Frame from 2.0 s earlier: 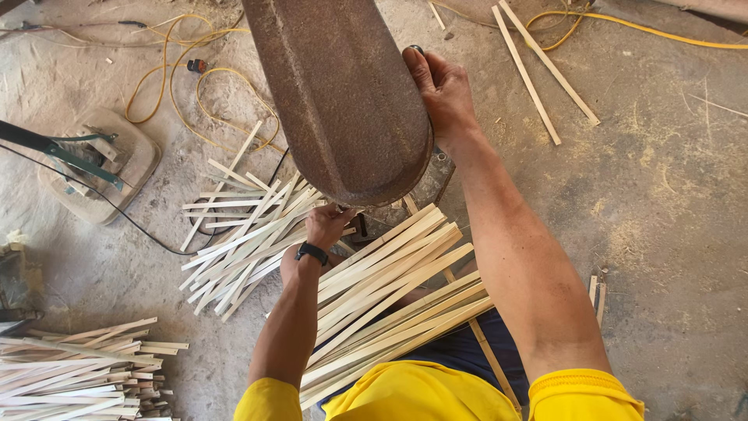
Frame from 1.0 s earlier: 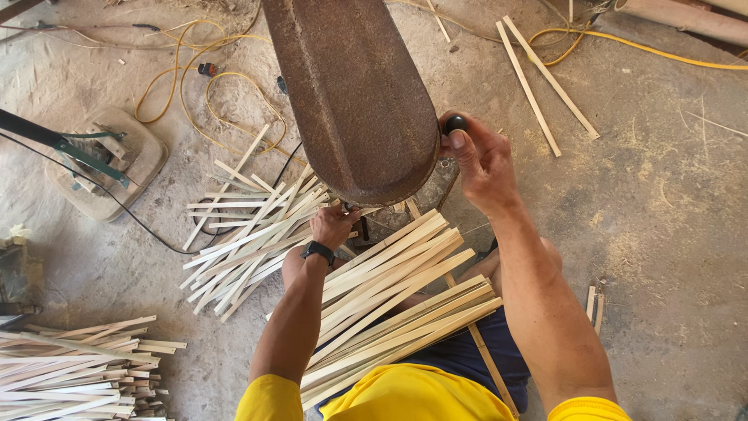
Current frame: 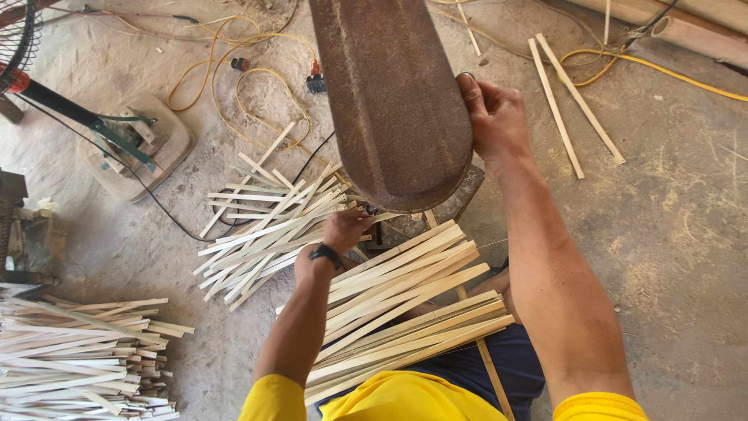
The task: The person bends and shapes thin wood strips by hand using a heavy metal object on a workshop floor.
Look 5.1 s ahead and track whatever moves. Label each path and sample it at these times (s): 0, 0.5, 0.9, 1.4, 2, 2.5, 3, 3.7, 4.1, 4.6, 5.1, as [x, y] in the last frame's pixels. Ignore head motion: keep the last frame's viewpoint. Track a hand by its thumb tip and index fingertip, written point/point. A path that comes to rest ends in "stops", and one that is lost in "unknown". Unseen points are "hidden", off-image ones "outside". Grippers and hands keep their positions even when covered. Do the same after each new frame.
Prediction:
drill press lever with black knob: [465, 81] [464, 81] [469, 84] [479, 106] [486, 149] [484, 132] [472, 80] [470, 85] [473, 87] [485, 124] [486, 148]
thin wood strip: hidden [373, 254] [323, 232] [321, 229] [321, 229] [318, 232] [280, 209] stops
left hand: [372, 218]/[367, 216] [399, 240]/[401, 237] [368, 218]/[365, 215] [368, 216]/[365, 215] [368, 216]/[364, 213] [366, 217]/[365, 215] [389, 232]/[386, 225] [370, 227]/[373, 219] [374, 217]/[374, 212] stops
right hand: [462, 82]/[449, 94] [460, 86]/[446, 94] [463, 86]/[448, 96] [477, 112]/[462, 130] [486, 162]/[469, 147] [484, 141]/[467, 140] [466, 83]/[452, 98] [465, 91]/[453, 104] [468, 95]/[454, 103] [479, 134]/[464, 136] [485, 161]/[466, 149]

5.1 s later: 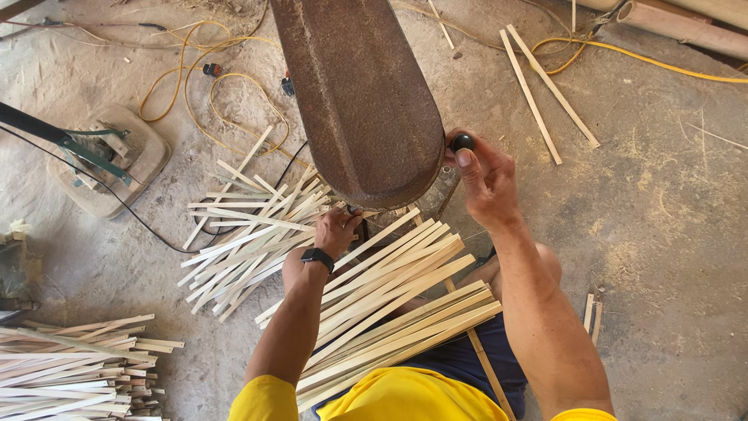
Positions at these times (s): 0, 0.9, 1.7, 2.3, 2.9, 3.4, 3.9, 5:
drill press lever with black knob: [462, 144] [439, 80] [440, 88] [443, 96] [458, 135] [445, 97] [437, 77] [449, 109]
thin wood strip: [316, 232] [282, 224] hidden hidden hidden hidden hidden hidden
thin wood strip: [339, 265] [339, 265] [322, 228] [318, 225] [321, 226] [322, 227] hidden hidden
thin wood strip: hidden hidden hidden hidden hidden hidden [356, 264] [317, 224]
left hand: [359, 219]/[358, 213] [359, 221]/[355, 216] [365, 216]/[363, 210] [364, 215]/[362, 209] [366, 216]/[362, 211] [367, 217]/[363, 211] [391, 239]/[390, 238] [362, 216]/[361, 211]
right hand: [461, 156]/[442, 145] [434, 82]/[424, 103] [435, 93]/[423, 103] [440, 104]/[429, 119] [458, 145]/[440, 135] [449, 108]/[446, 131] [432, 80]/[425, 97] [447, 118]/[435, 126]

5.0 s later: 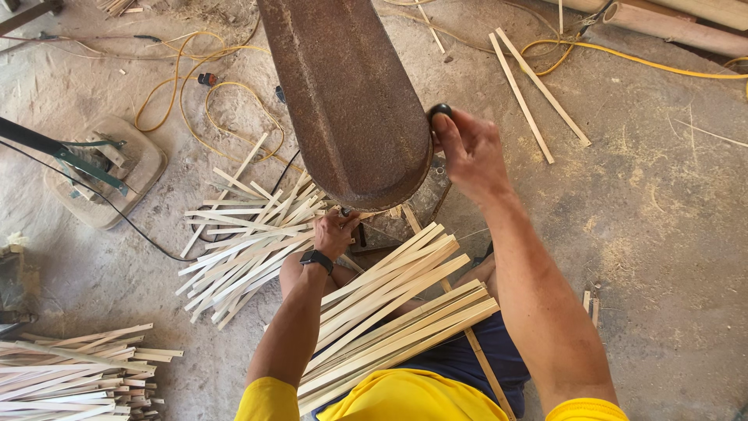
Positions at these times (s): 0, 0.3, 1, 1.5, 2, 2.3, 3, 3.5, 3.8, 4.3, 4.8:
drill press lever with black knob: [439, 113] [447, 135] [424, 80] [428, 87] [429, 88] [428, 90] [431, 94] [444, 129] [451, 145] [430, 93] [424, 86]
thin wood strip: [313, 230] [313, 231] [287, 228] [269, 223] [269, 223] [269, 223] [269, 223] [269, 223] [269, 223] [269, 223] hidden
thin wood strip: hidden hidden hidden [363, 252] [336, 265] [324, 245] [312, 237] [312, 235] [313, 237] [314, 237] hidden
left hand: [358, 221]/[357, 216] [358, 221]/[357, 217] [340, 221]/[335, 212] [383, 239]/[381, 240] [379, 251]/[373, 238] [366, 231]/[360, 224] [354, 218]/[347, 220] [354, 218]/[349, 219] [355, 218]/[348, 221] [355, 219]/[348, 221] [377, 240]/[374, 234]
right hand: [437, 122]/[427, 130] [446, 148]/[427, 144] [420, 81]/[413, 96] [425, 92]/[413, 107] [423, 93]/[414, 109] [423, 96]/[412, 107] [427, 104]/[417, 115] [442, 141]/[426, 137] [450, 155]/[430, 146] [432, 101]/[433, 128] [419, 90]/[409, 106]

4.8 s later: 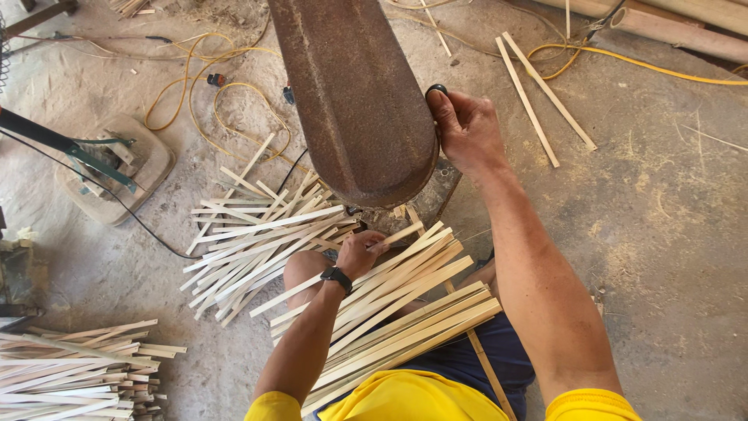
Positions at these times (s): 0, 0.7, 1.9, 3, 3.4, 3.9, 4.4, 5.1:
drill press lever with black knob: [436, 92] [443, 99] [456, 143] [440, 92] [439, 93] [443, 96] [457, 125] [457, 152]
thin wood strip: [339, 268] [321, 237] [322, 236] hidden hidden hidden hidden hidden
thin wood strip: hidden hidden hidden [343, 261] [317, 234] [307, 231] stops
left hand: [384, 244]/[381, 237] [365, 224]/[362, 216] [366, 224]/[362, 218] [380, 246]/[385, 235] [347, 225]/[348, 220] [344, 222]/[346, 216] [349, 219]/[348, 214] [360, 216]/[353, 219]
right hand: [431, 96]/[420, 112] [437, 106]/[427, 114] [456, 155]/[441, 152] [435, 98]/[426, 109] [434, 102]/[424, 114] [438, 104]/[427, 114] [452, 137]/[438, 138] [457, 164]/[441, 149]

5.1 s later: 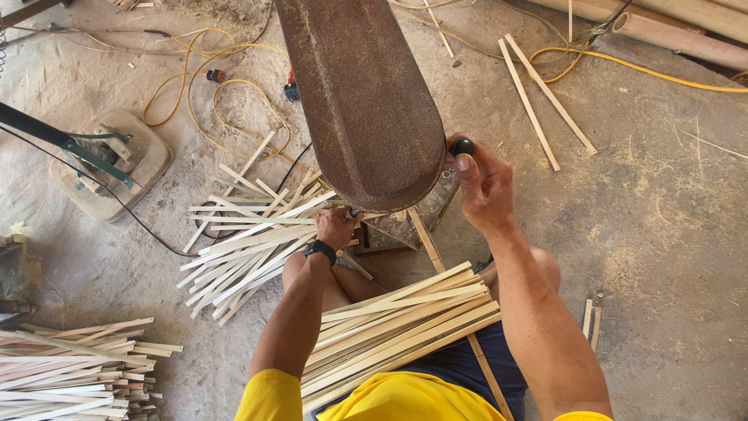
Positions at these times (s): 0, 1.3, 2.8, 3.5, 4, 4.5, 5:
drill press lever with black knob: [462, 149] [433, 74] [431, 82] [441, 95] [453, 115] [460, 133] [461, 143]
left hand: [361, 214]/[353, 217] [408, 286]/[400, 253] [364, 219]/[360, 217] [364, 217]/[358, 217] stops
right hand: [462, 160]/[446, 146] [429, 76]/[419, 98] [426, 82]/[417, 103] [437, 99]/[426, 117] [449, 123]/[435, 134] [455, 144]/[438, 146] [460, 152]/[441, 150]

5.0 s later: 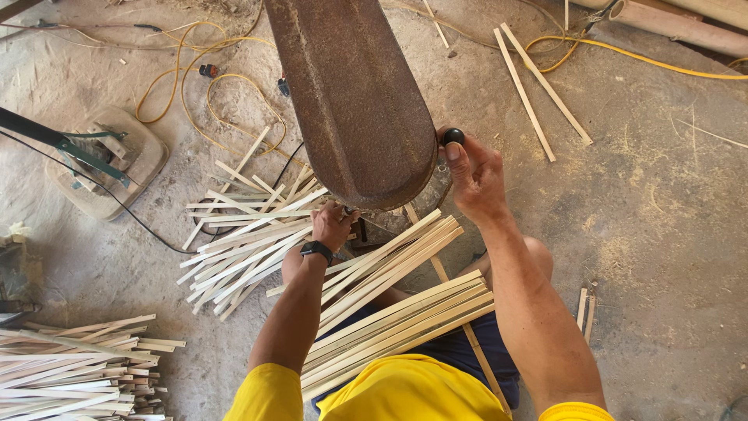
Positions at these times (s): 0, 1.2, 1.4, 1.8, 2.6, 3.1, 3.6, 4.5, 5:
drill press lever with black knob: [451, 139] [426, 72] [421, 69] [417, 70] [421, 73] [438, 98] [446, 138] [443, 127] [422, 99]
thin wood strip: hidden hidden hidden [363, 272] [308, 229] [308, 227] [310, 226] [312, 230] [314, 236]
left hand: [358, 214]/[349, 217] [357, 216]/[356, 212] [334, 211]/[332, 205] [398, 250]/[397, 248] [351, 216]/[345, 216] [351, 216]/[349, 216] [362, 212]/[349, 218] [363, 211]/[352, 215] [357, 217]/[351, 217]
right hand: [449, 149]/[431, 146] [424, 75]/[409, 69] [422, 72]/[405, 66] [418, 74]/[402, 66] [421, 76]/[405, 69] [433, 105]/[420, 98] [441, 144]/[431, 130] [437, 134]/[427, 130] [439, 90]/[417, 103]

